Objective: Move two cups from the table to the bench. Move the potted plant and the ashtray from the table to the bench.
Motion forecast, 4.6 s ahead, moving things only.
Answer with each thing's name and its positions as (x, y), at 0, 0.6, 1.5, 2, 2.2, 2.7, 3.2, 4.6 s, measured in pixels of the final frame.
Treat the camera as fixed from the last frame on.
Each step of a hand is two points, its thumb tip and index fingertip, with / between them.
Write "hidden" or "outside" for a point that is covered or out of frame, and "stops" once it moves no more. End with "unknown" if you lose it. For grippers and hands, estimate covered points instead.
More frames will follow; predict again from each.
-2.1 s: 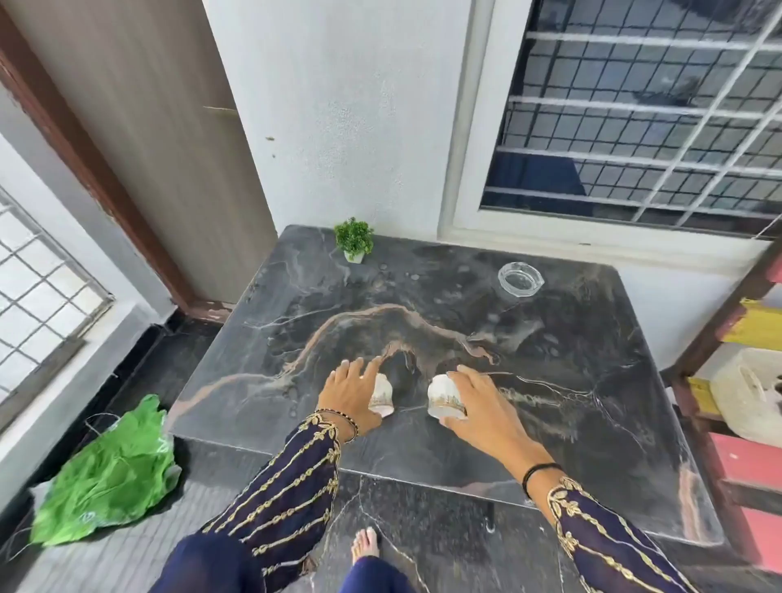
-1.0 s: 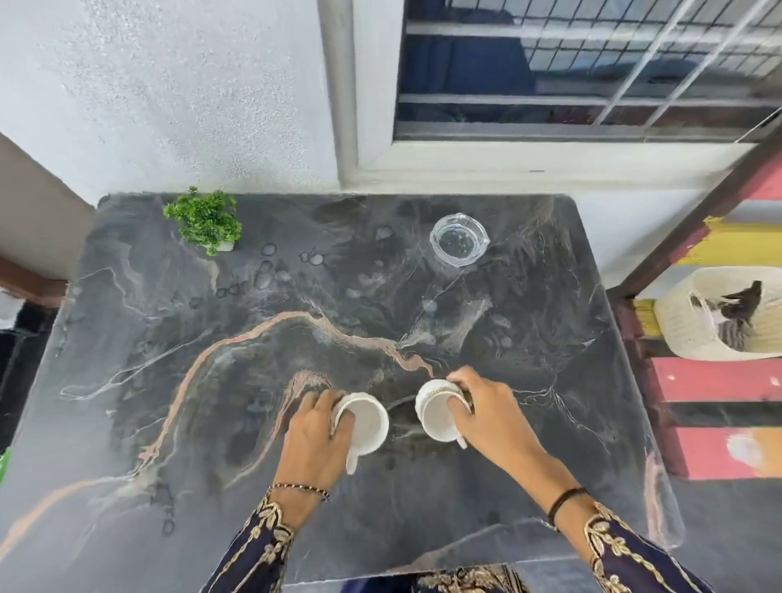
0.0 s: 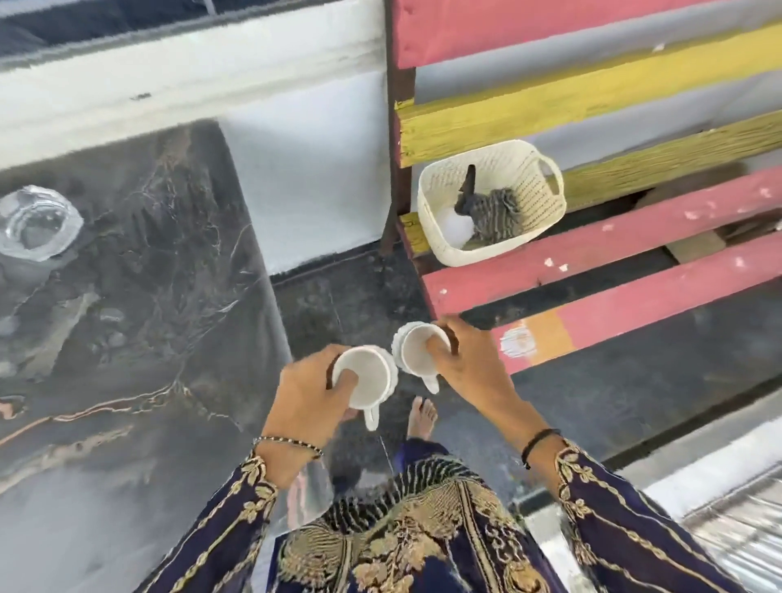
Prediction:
white cup with gold trim: (365, 377) (483, 364) (485, 354) stops
white cup with gold trim: (422, 350) (514, 356) (516, 349) (502, 358) stops
clear glass ashtray: (37, 224) (37, 224) (37, 224) (37, 224) (37, 224) (37, 224) (37, 224) (120, 233)
left hand: (346, 374)/(360, 364) (472, 357)/(471, 348) (476, 342)/(456, 333) (341, 298)/(331, 284) (176, 300)/(169, 281) outside outside outside
right hand: (432, 341)/(432, 336) (536, 343)/(536, 343) (534, 329)/(538, 324) (348, 281)/(350, 273) (196, 285)/(196, 278) outside outside (105, 239)/(101, 237)

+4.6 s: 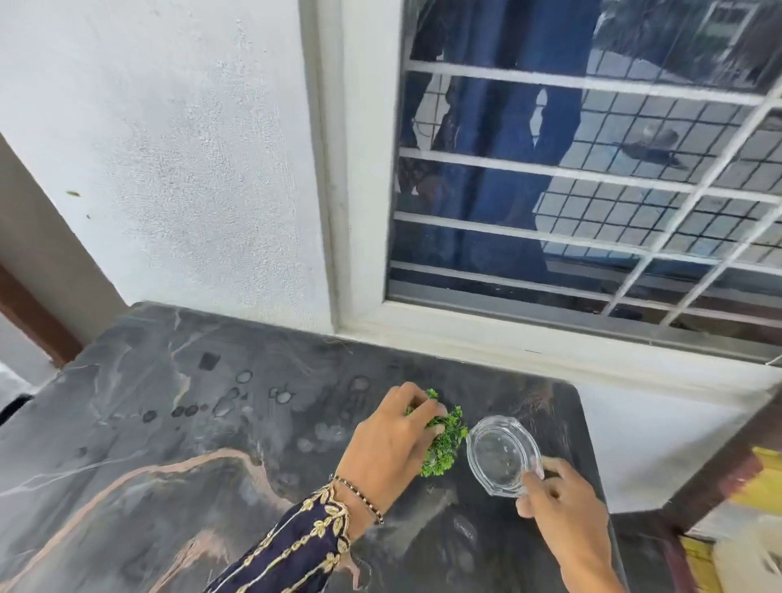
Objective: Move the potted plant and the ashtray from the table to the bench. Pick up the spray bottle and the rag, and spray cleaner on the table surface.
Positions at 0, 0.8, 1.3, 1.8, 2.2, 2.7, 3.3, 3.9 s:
small potted plant: (440, 437) outside outside outside outside outside outside outside
clear glass ashtray: (503, 456) outside outside outside outside outside outside outside
left hand: (438, 421)/(446, 406) outside outside outside outside outside outside outside
right hand: (524, 472)/(523, 469) outside outside outside outside outside outside outside

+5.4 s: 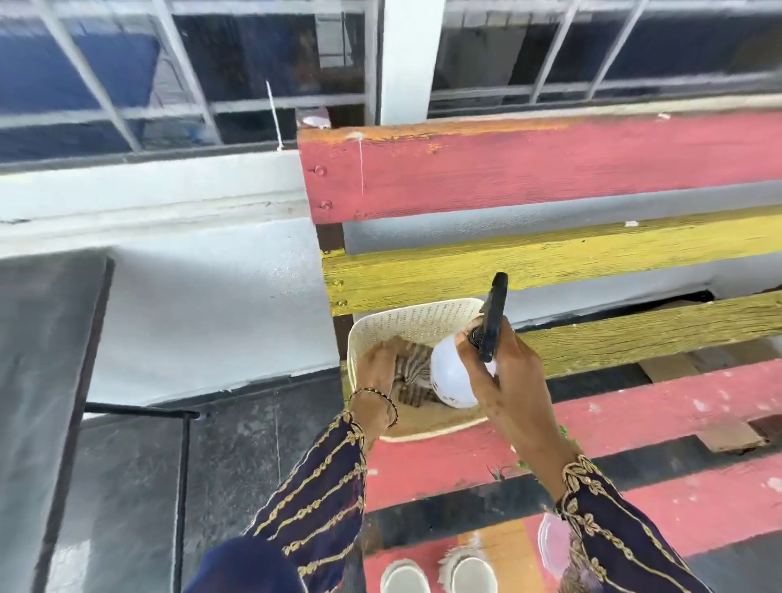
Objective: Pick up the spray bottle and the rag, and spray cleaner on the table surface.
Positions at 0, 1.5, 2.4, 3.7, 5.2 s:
spray bottle with black nozzle: (467, 361) outside outside hidden outside

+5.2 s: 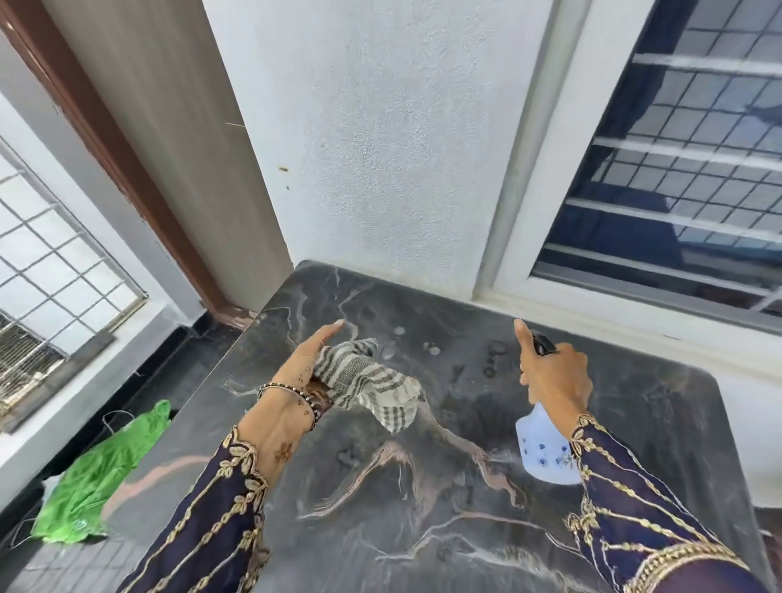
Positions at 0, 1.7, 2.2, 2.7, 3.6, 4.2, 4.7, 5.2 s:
spray bottle with black nozzle: (546, 430) outside outside outside outside outside outside outside
gray striped rag: (369, 383) hidden outside outside outside (553, 554) outside outside
right hand: (520, 318)/(529, 370) outside outside outside (445, 561)/outside (665, 482)/(656, 533) outside outside

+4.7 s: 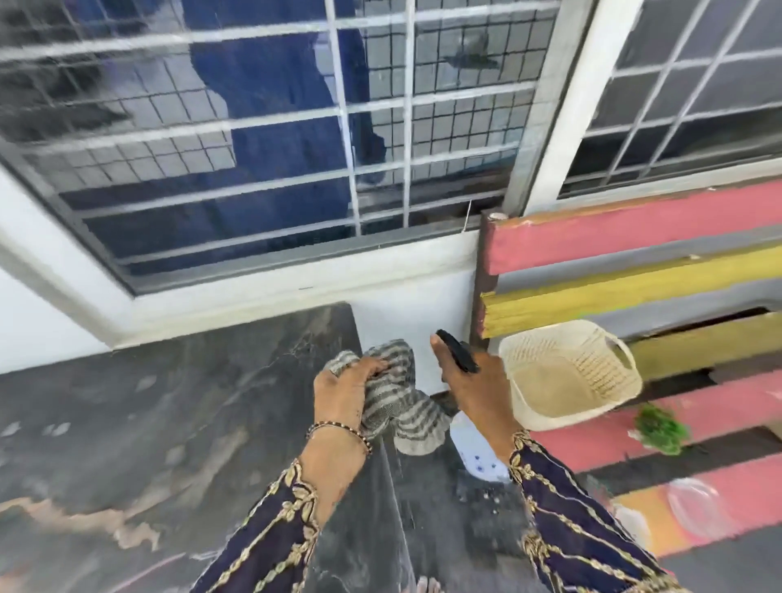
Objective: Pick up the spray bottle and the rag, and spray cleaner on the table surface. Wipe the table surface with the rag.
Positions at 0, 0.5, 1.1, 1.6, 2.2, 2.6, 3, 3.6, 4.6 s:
spray bottle with black nozzle: (477, 433) (545, 371) (549, 383) (535, 388) (535, 388) hidden hidden hidden hidden
gray striped rag: (396, 396) (472, 380) (462, 379) (439, 393) outside outside outside outside outside
left hand: (384, 357)/(370, 364) (470, 350)/(460, 354) (464, 354)/(448, 357) (449, 352)/(420, 342) outside outside outside outside outside
right hand: (435, 336)/(449, 375) (523, 348)/(555, 346) (524, 381)/(556, 376) (504, 389)/(512, 371) (159, 571)/(196, 532) outside outside outside outside

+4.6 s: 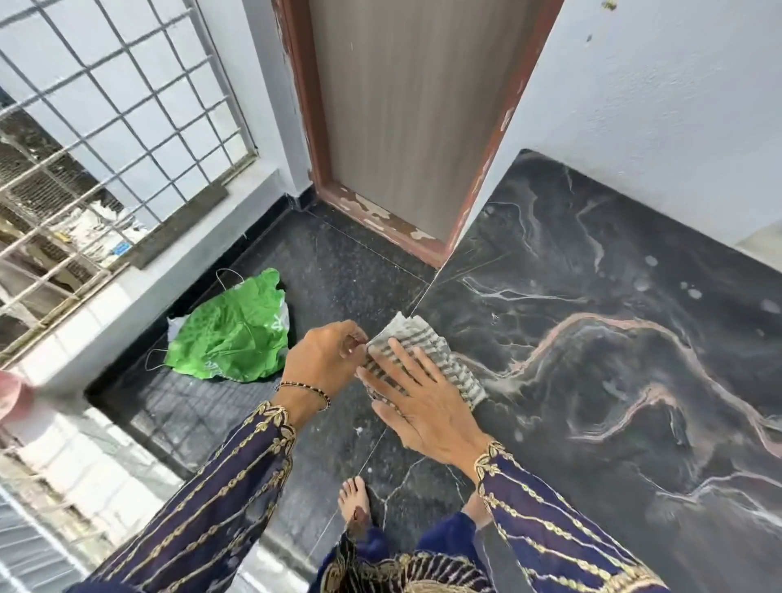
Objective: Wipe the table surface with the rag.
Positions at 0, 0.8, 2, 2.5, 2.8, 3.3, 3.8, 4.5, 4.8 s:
gray striped rag: (425, 363) (444, 350) (548, 173) (601, 197) (590, 212) (539, 307) (508, 437) (613, 259) (625, 209)
left hand: (362, 346)/(366, 343) (384, 340)/(385, 330) unknown
right hand: (380, 400)/(366, 361) (404, 384)/(388, 349) (514, 171)/(510, 148) (565, 196)/(568, 169) (550, 211)/(553, 183) (490, 322)/(485, 289) (475, 473)/(454, 434) (579, 273)/(566, 247) (594, 215)/(587, 190)

